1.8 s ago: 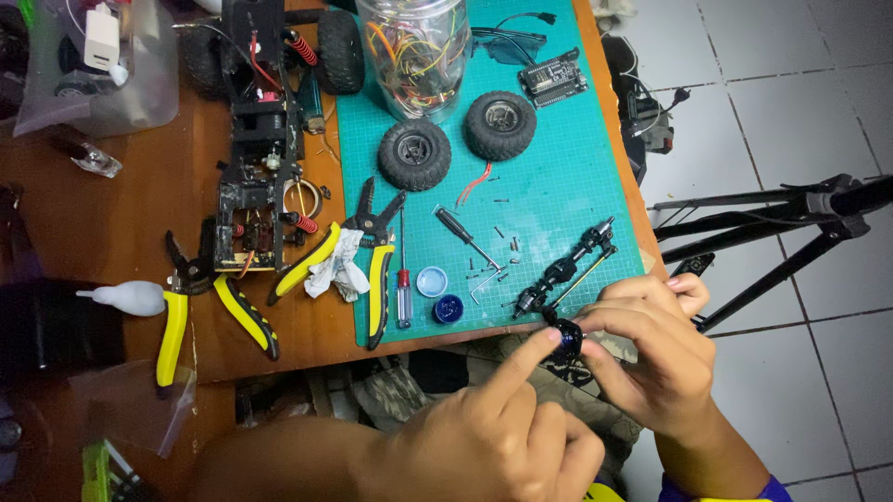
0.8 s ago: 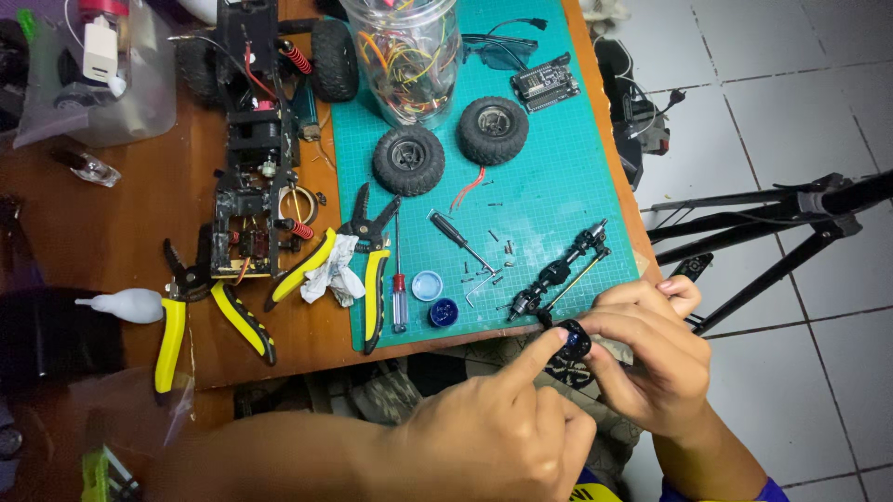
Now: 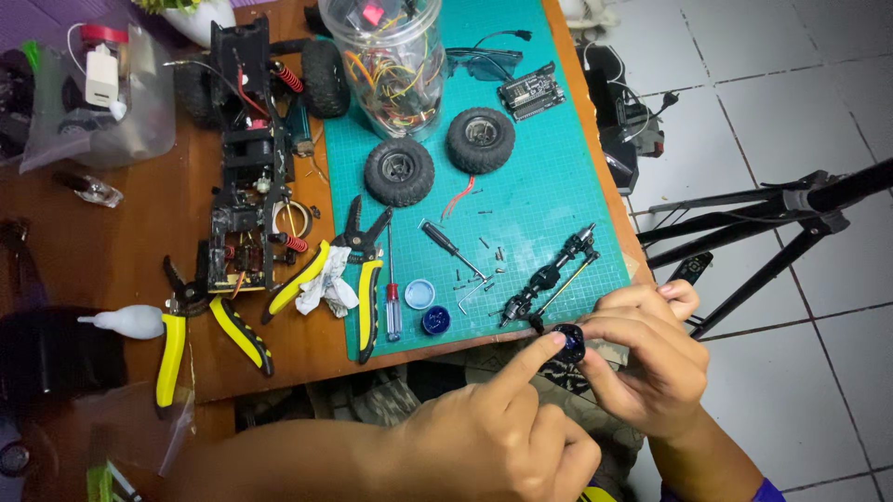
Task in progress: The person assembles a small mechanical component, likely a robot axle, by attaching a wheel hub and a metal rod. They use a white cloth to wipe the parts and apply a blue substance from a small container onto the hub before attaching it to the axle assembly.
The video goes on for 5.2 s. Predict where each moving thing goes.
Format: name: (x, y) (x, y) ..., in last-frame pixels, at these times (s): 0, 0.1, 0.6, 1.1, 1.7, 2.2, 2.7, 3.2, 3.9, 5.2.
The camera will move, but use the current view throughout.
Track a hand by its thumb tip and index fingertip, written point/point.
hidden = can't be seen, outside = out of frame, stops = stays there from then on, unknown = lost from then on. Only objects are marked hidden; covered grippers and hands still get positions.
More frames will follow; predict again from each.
small black axle hub housing: (568, 343) (565, 341) (566, 337) (566, 336) (580, 352) (589, 332) (584, 335) (565, 372) (579, 389) (613, 361)
crumpled white cloth: (326, 284) (326, 284) (326, 284) (326, 284) (326, 284) (326, 284) (304, 291) (311, 291) (311, 291) (334, 272)
left hand: (557, 439)/(525, 434) (556, 440)/(525, 436) (561, 444)/(528, 450) (566, 441)/(534, 442) (566, 455)/(527, 453) (351, 341)/(314, 330) (319, 322)/(273, 315) (406, 441)/(371, 439) (551, 479)/(520, 480) (342, 295)/(319, 282)
right hand: (572, 340)/(587, 331) (570, 341)/(584, 330) (571, 335)/(597, 329) (576, 344)/(589, 349) (585, 336)/(605, 356) (595, 326)/(613, 338) (586, 333)/(610, 339) (577, 367)/(594, 355) (573, 369)/(603, 379) (607, 351)/(640, 366)

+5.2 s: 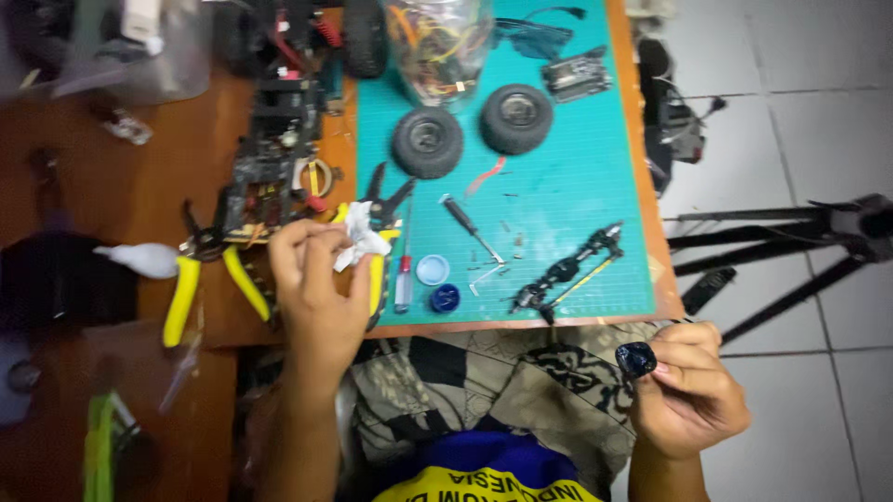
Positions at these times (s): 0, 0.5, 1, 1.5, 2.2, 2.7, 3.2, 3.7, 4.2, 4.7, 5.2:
small black axle hub housing: (636, 360) (602, 281) (517, 207) (523, 204) (523, 204) (523, 204) (523, 204) (519, 191) (576, 212) (591, 298) (588, 307)
crumpled white cloth: (361, 234) (359, 241) (369, 259) (438, 278) (527, 246) (528, 241) (471, 314) (335, 248) stops
left hand: (366, 259)/(347, 243) (360, 266)/(323, 247) (368, 277)/(334, 261) (431, 303)/(400, 287) (259, 417)/(305, 285) (234, 360)/(333, 259) (448, 332)/(427, 308) (337, 290)/(299, 275) (507, 346)/(493, 325) (579, 374)/(565, 314) (591, 394)/(571, 310)
right hand: (632, 349)/(665, 368) (607, 292)/(628, 286) (532, 212)/(534, 204) (467, 295)/(444, 264) (526, 256)/(520, 239) (521, 251)/(515, 237) (472, 332)/(494, 278) (534, 214)/(524, 181) (588, 223)/(585, 196) (601, 301)/(596, 275) (600, 311)/(596, 288)

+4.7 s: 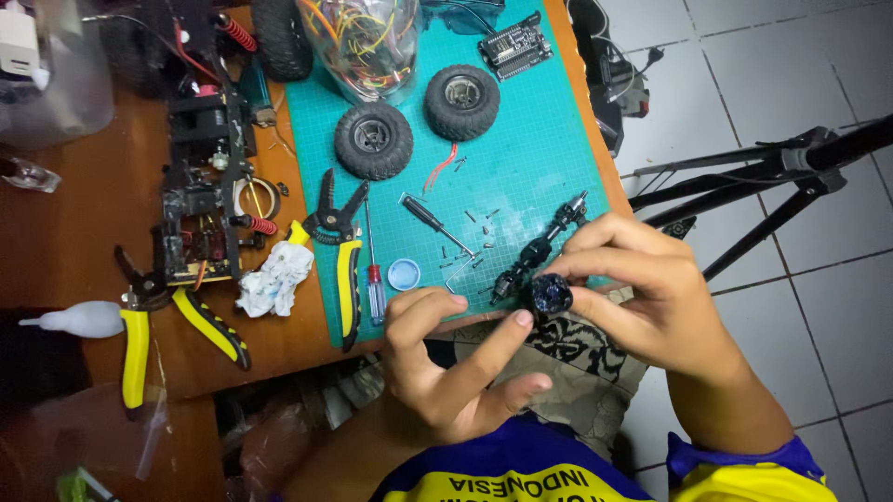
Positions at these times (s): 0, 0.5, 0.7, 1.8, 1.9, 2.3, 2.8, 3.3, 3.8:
small black axle hub housing: (550, 294) (548, 304) (547, 309) (582, 300) (578, 298) (619, 296) (620, 296) (569, 320) (540, 319)
crumpled white cloth: (275, 279) (275, 279) (275, 279) (275, 279) (271, 286) (257, 299) (246, 287) (262, 301) (262, 301)
left hand: (547, 381)/(524, 322) (562, 400)/(530, 316) (563, 392)/(533, 313) (280, 323)/(233, 305) (289, 324)/(255, 310) (275, 309)/(254, 310) (280, 314)/(245, 300) (446, 353)/(427, 332) (520, 328)/(526, 302)
right hand: (560, 296)/(551, 270) (561, 306)/(553, 283) (560, 310)/(550, 288) (580, 301)/(579, 279) (576, 302)/(576, 280) (609, 302)/(612, 285) (609, 304)/(610, 281) (563, 331)/(561, 301) (548, 334)/(554, 298)

